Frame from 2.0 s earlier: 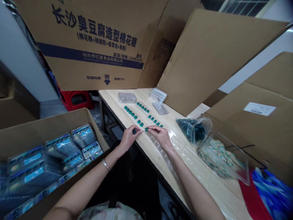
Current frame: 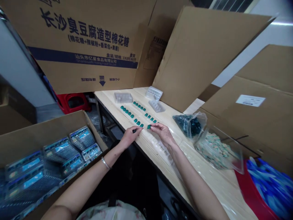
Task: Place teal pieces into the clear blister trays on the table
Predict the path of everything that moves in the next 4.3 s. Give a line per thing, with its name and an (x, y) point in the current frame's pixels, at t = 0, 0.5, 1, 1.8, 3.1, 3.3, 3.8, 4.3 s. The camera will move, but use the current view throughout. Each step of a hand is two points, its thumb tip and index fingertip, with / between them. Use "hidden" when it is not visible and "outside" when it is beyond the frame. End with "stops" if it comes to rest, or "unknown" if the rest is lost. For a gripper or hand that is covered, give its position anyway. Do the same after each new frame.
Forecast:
small teal piece: hidden hidden hidden hidden (136, 130) (139, 130) (145, 129) (146, 133)
left hand: (142, 128)/(143, 128) (147, 130)/(146, 128) (144, 130)/(145, 128) (142, 133)/(142, 134) (135, 122)/(141, 124) (137, 123)/(144, 126) (145, 131)/(146, 128) (145, 133)/(147, 131)
right hand: (152, 128)/(151, 125) (150, 128)/(150, 126) (150, 127)/(149, 126) (145, 129)/(142, 129) (139, 132)/(136, 128) (142, 131)/(140, 128) (147, 131)/(146, 130) (148, 133)/(148, 131)

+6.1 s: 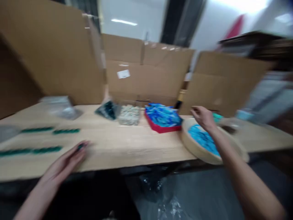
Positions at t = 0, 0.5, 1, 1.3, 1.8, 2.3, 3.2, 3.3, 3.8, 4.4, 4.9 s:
small teal piece: (81, 147) (55, 157) (36, 162) (36, 163) (55, 149) (56, 152) (58, 151) (58, 151) (59, 151) (61, 148) (58, 150)
left hand: (80, 148)/(86, 141) (48, 154)/(56, 151) (32, 164)/(41, 157) (32, 166)/(37, 160) (51, 164)/(59, 160) (52, 165)/(60, 160) (56, 161)/(63, 157) (55, 161)/(62, 157) stops
right hand: (188, 111)/(188, 110) (55, 159)/(45, 158) (36, 161)/(30, 163) (34, 161)/(36, 158) (54, 148)/(53, 148) (55, 154)/(53, 158) (64, 144)/(63, 143) (55, 150)/(55, 148) (61, 149)/(59, 149) (60, 150)/(60, 149) (58, 152)/(58, 151)

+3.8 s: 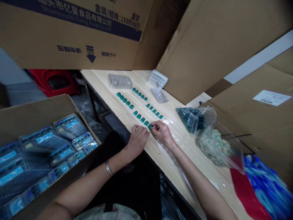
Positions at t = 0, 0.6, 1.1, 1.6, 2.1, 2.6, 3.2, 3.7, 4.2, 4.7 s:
left hand: (148, 135)/(149, 136) (148, 134)/(149, 135) (148, 134)/(150, 134) (148, 134)/(150, 134) (147, 134)/(149, 135) (146, 128)/(150, 127) (148, 126)/(149, 126) (147, 126)/(146, 127) (145, 128)/(146, 129) (163, 137)/(158, 131)
right hand: (153, 128)/(151, 125) (150, 126)/(150, 124) (150, 127)/(149, 126) (151, 127)/(148, 127) (149, 127)/(147, 128) (151, 129)/(150, 127) (150, 128)/(151, 127) (151, 127)/(149, 127) (150, 128)/(149, 126) (163, 139)/(159, 137)

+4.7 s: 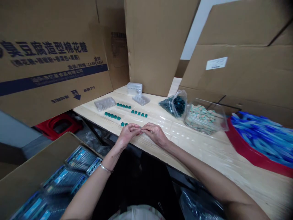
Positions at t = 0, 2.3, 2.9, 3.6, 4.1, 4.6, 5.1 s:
handful of teal pieces: hidden hidden hidden hidden (173, 134) (150, 137) (149, 136)
left hand: (141, 130)/(139, 127) (191, 108)/(188, 107) (182, 114)/(181, 111) unknown
right hand: (142, 131)/(140, 131) (225, 160)/(217, 157) (215, 163)/(208, 161) (216, 162)/(210, 160) (185, 131)/(180, 127) (158, 137)/(156, 135) (158, 137)/(157, 138)

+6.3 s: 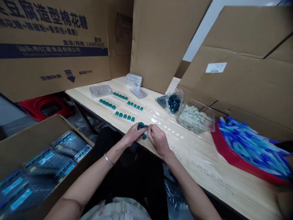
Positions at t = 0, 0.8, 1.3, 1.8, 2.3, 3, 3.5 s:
handful of teal pieces: (142, 126) (138, 134) (126, 110) (123, 109) (121, 104) (137, 112) (138, 111)
small teal piece: hidden (146, 135) (152, 109) (151, 112) (146, 113) hidden hidden
small teal piece: hidden hidden hidden hidden hidden (140, 109) (146, 108)
left hand: (147, 128)/(144, 129) (144, 134)/(143, 137) (127, 100)/(127, 103) (124, 99)/(124, 101) (123, 93)/(123, 96) (139, 103)/(139, 106) (143, 105)/(145, 107)
right hand: (150, 131)/(146, 131) (150, 136)/(148, 133) (152, 109)/(152, 109) (151, 110)/(150, 111) (146, 113)/(145, 114) (141, 109)/(141, 108) (148, 106)/(149, 106)

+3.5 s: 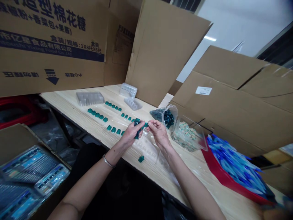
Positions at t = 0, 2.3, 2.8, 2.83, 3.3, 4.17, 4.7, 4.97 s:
handful of teal pieces: (137, 128) hidden (144, 134) (145, 134) (150, 139) (147, 134) (139, 130) (132, 126)
small teal piece: (146, 125) outside hidden hidden hidden hidden hidden hidden
small teal piece: hidden hidden hidden hidden (159, 138) (157, 132) (154, 130) (152, 129)
right hand: (149, 123)/(149, 122) outside outside outside (162, 144)/(157, 136) (159, 132)/(160, 131) (155, 133)/(155, 129) (151, 132)/(152, 129)

